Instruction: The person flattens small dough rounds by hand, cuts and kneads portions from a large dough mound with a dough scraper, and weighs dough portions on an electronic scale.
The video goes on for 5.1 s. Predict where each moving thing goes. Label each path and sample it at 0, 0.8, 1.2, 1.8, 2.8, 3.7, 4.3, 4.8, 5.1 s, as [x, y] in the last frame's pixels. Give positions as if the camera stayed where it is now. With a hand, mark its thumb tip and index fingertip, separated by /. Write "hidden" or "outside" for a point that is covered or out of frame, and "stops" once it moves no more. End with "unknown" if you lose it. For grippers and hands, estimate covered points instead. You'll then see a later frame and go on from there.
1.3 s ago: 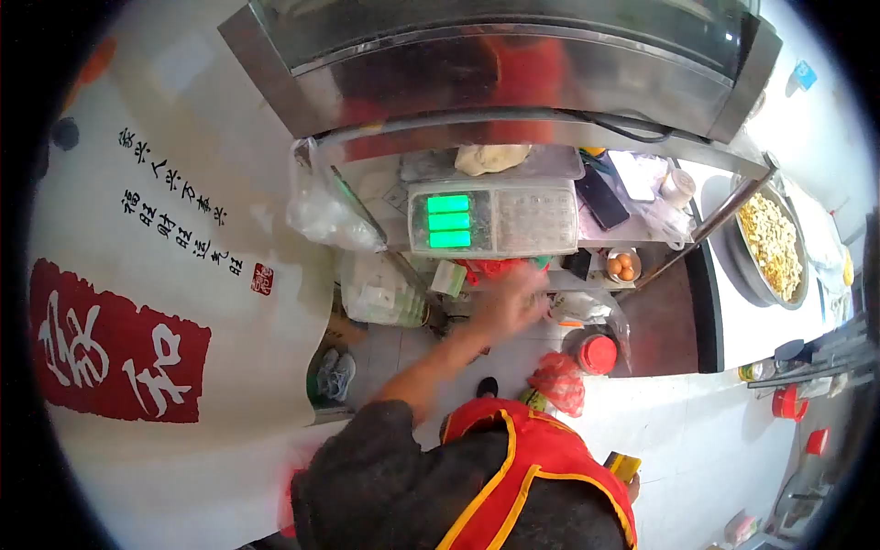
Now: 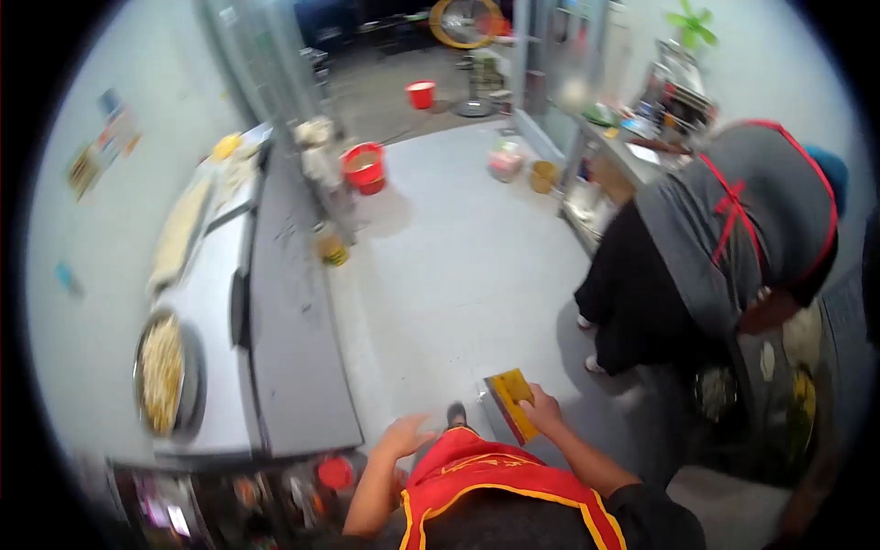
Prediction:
yellow dough scraper: [512, 404] [572, 196] [624, 144] [704, 137] [742, 175] [734, 123] [664, 111] [462, 233] [400, 313]
small dough piece: hidden hidden hidden hidden [735, 189] [715, 141] [626, 158] [548, 254] [513, 368]
left hand: [434, 434]/[425, 414] [512, 197]/[513, 191] [574, 140]/[576, 137] [679, 131]/[681, 133] [734, 188]/[737, 186] [714, 138]/[717, 140] [631, 165]/[631, 167] [566, 275]/[544, 264] [521, 382]/[505, 384]
right hand: [521, 403]/[527, 387] [579, 197]/[588, 196] [629, 147]/[636, 151] [702, 139]/[716, 142] [742, 181]/[748, 173] [732, 131]/[742, 123] [645, 113]/[665, 110] [449, 220]/[443, 234] [396, 304]/[385, 327]

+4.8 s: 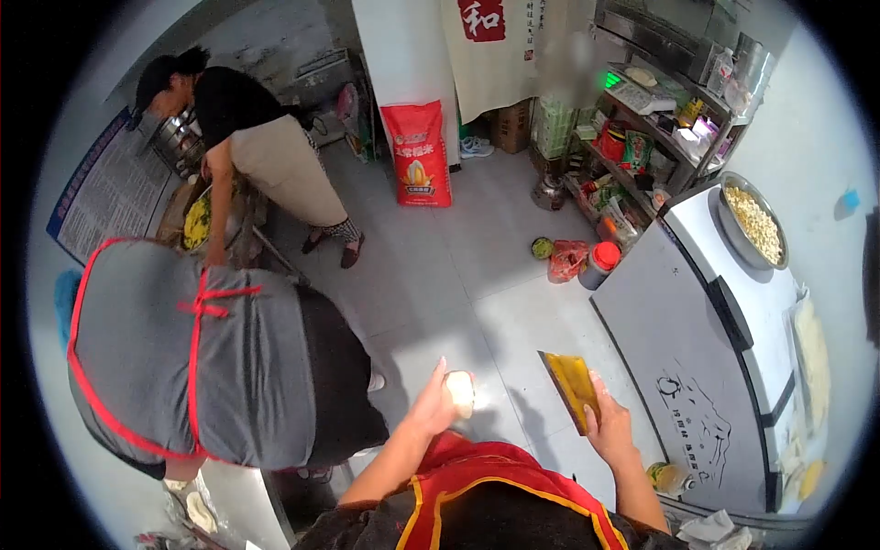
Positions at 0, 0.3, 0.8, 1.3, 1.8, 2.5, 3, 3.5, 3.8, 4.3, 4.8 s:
yellow dough scraper: [571, 389] [600, 360] [616, 319] [621, 252] [566, 239] [575, 248] [589, 233] [542, 208] [511, 220] [482, 274] [452, 340]
small dough piece: [461, 393] [499, 283] [569, 138] [625, 81] hidden hidden hidden hidden hidden hidden hidden
larger dough portion: [641, 76] [641, 76] [641, 76] [641, 76] [641, 76] [641, 76] [637, 77] [633, 69] [630, 64] [605, 148] [575, 331]
left hand: [444, 363]/[468, 379] [493, 267]/[505, 272] [564, 127]/[575, 132] [625, 77]/[625, 78] [647, 89]/[647, 87] [634, 75]/[636, 71] [642, 76]/[645, 71] [648, 89]/[656, 86] [637, 77]/[643, 72] [613, 152]/[620, 163] [594, 347]/[577, 357]
right hand: [585, 410]/[593, 372] [606, 367]/[610, 342] [612, 322]/[622, 316] [621, 255]/[632, 257] [565, 236]/[578, 251] [570, 241]/[581, 257] [585, 226]/[595, 244] [542, 206]/[553, 221] [513, 220]/[520, 239] [478, 276]/[486, 298] [444, 330]/[434, 354]

